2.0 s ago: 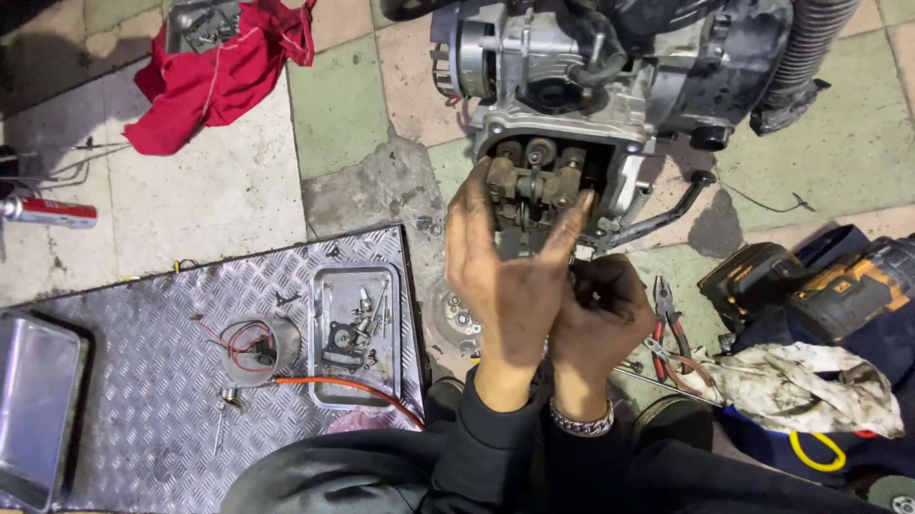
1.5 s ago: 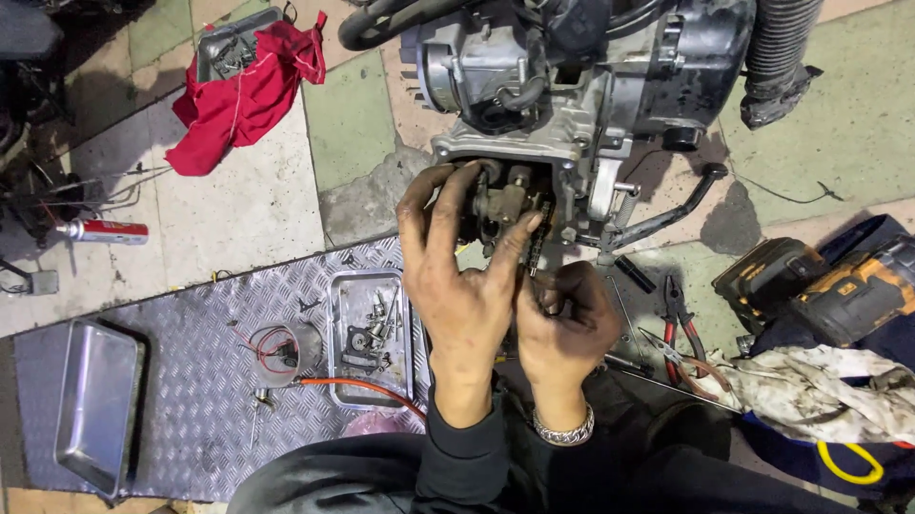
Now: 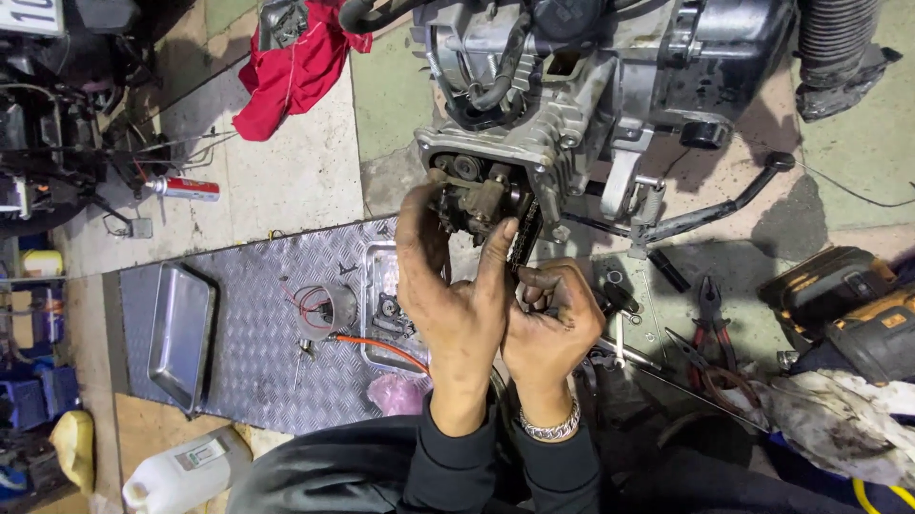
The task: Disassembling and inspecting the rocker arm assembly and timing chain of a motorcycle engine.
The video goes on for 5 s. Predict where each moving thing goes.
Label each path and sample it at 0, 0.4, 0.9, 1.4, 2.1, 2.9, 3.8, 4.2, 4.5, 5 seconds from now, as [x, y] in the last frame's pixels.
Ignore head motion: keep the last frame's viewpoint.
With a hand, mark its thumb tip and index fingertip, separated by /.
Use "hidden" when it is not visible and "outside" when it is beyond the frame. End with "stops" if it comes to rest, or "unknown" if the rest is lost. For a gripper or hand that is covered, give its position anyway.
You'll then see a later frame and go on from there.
metal rocker arm assembly: [476, 203] [468, 202] [466, 205] [464, 196] [464, 198] [464, 205] [491, 207] [549, 209] [603, 245] [545, 249]
timing chain: [525, 236] [525, 240] [522, 232] [525, 235] [526, 234] [525, 234] [532, 243] [538, 272] [542, 282] hidden
left hand: [507, 228]/[421, 189] [503, 226]/[414, 192] [450, 198]/[437, 169] [503, 223]/[417, 187] [505, 221]/[411, 189] [439, 224]/[407, 191] [481, 277]/[490, 277] [514, 264]/[548, 264] [561, 284]/[585, 276] [557, 283]/[635, 260]
right hand: [505, 274]/[521, 282] [517, 273]/[522, 287] [505, 262]/[516, 279] [516, 274]/[519, 285] [515, 273]/[520, 285] [508, 267]/[518, 291] [526, 269]/[534, 294] [538, 278]/[526, 310] [538, 279]/[534, 315] [471, 247]/[504, 207]

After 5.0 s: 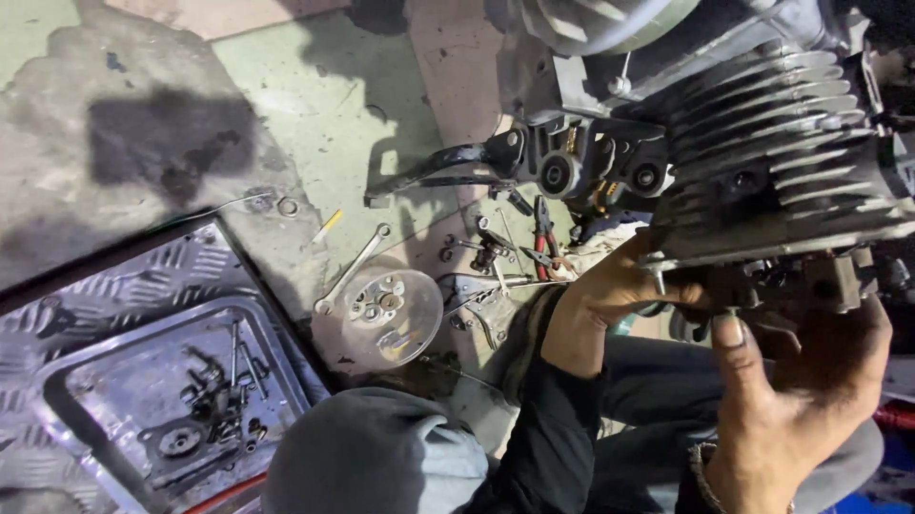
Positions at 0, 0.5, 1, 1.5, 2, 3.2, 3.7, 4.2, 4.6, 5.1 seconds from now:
metal rocker arm assembly: [793, 283] [795, 292] [795, 275] [791, 294] [789, 293] [892, 365] outside [863, 316] [898, 354] outside
left hand: [699, 292]/[708, 239] [716, 297]/[731, 247] [593, 285]/[613, 245] [706, 288]/[721, 240] [710, 297]/[725, 248] [714, 339]/[738, 312] [762, 363]/[748, 305] [647, 301]/[740, 311] [669, 309]/[744, 313] [773, 296]/[866, 290]
right hand: [727, 318]/[850, 272] [735, 292]/[854, 250] [760, 282]/[853, 254] [737, 322]/[872, 270] [715, 332]/[841, 283] [731, 311]/[744, 334] [739, 313]/[750, 333] [735, 313]/[749, 327] [728, 309]/[741, 335] [733, 314]/[747, 331]

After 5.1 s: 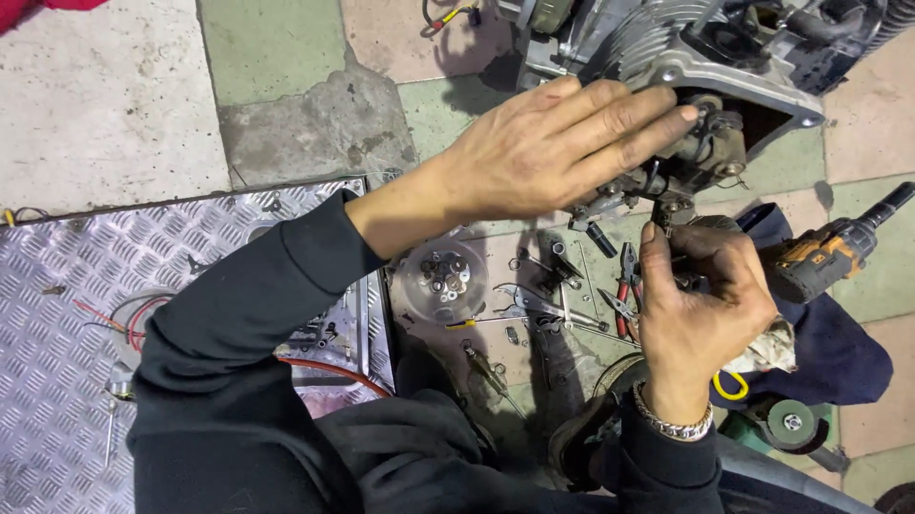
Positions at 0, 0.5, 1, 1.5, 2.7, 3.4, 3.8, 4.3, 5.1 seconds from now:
metal rocker arm assembly: [679, 157] [670, 252] [602, 268] [602, 262] [530, 315] stops
timing chain: [668, 218] [665, 208] [663, 198] [667, 188] [670, 208] [673, 203] [691, 197] [713, 190] hidden
long thin metal bolt: [588, 280] hidden hidden hidden hidden hidden [557, 196] [596, 164] [508, 282]
left hand: [612, 136]/[682, 119] [602, 287]/[652, 200] [553, 260]/[592, 229] [553, 254]/[587, 219] [581, 257]/[581, 265] [564, 249]/[560, 256] [465, 176]/[466, 169] [517, 157]/[530, 117] [480, 296]/[472, 285]
right hand: [658, 223]/[671, 241] [676, 239]/[679, 248] [658, 228]/[680, 243] [676, 221]/[685, 221] [673, 244]/[681, 252] [673, 244]/[684, 260] [702, 235]/[713, 257] [724, 224]/[739, 242] [620, 307]/[624, 299]

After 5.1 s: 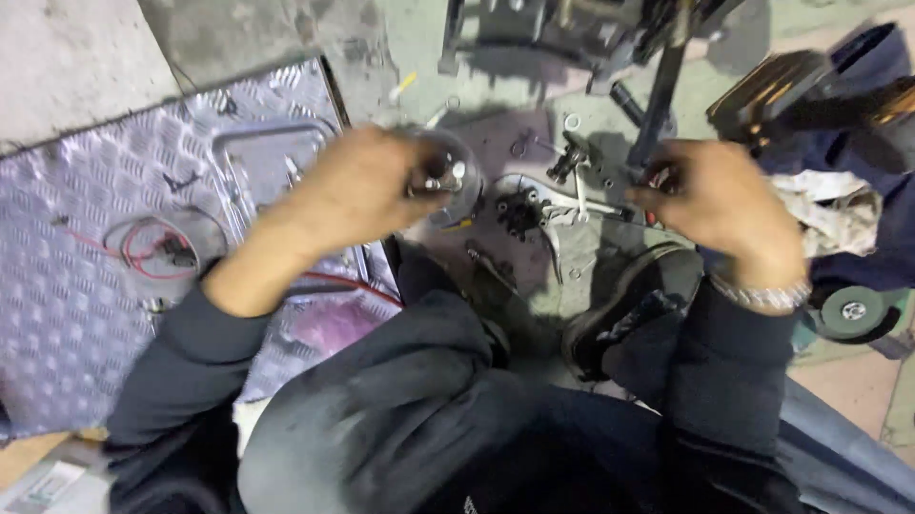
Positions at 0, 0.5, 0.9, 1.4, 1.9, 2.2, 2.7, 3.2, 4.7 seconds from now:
metal rocker arm assembly: [519, 211] [520, 209] [513, 216] [546, 258] [560, 249] [558, 238] [559, 237] [563, 237] [557, 224]
long thin metal bolt: [497, 174] [480, 215] [474, 229] [462, 262] [468, 255] [470, 246] stops
left hand: [445, 197]/[436, 184] [483, 230]/[475, 224] [512, 245]/[496, 194] [531, 255]/[523, 214] [530, 253]/[527, 217] [529, 242]/[527, 207] [527, 238]/[524, 203] [524, 238]/[523, 201] [519, 224]/[521, 193]
right hand: [634, 195]/[642, 183] [537, 214]/[528, 194] [536, 229]/[530, 189] [578, 303]/[558, 268] [599, 297]/[578, 256] [583, 307]/[559, 235] [593, 295]/[566, 240] [603, 294]/[574, 221] [605, 278]/[564, 215]

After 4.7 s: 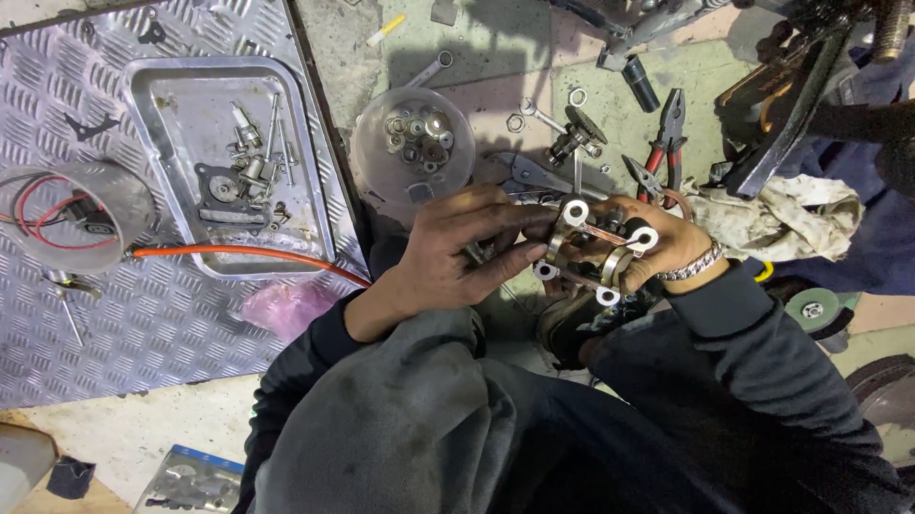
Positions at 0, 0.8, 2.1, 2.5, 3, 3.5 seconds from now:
metal rocker arm assembly: [593, 251] [595, 248] [548, 194] [548, 195] [568, 212] [559, 229]
long thin metal bolt: [483, 263] [491, 268] [487, 259] [485, 259] [468, 244] hidden
left hand: [544, 246]/[553, 209] [541, 237]/[552, 199] [538, 246]/[516, 165] [525, 238]/[511, 169] [522, 226]/[532, 186] [524, 226]/[532, 191]
right hand: [612, 293]/[576, 219] [621, 296]/[572, 214] [563, 219]/[578, 155] [561, 224]/[615, 150] [562, 214]/[578, 163] [569, 226]/[575, 175]

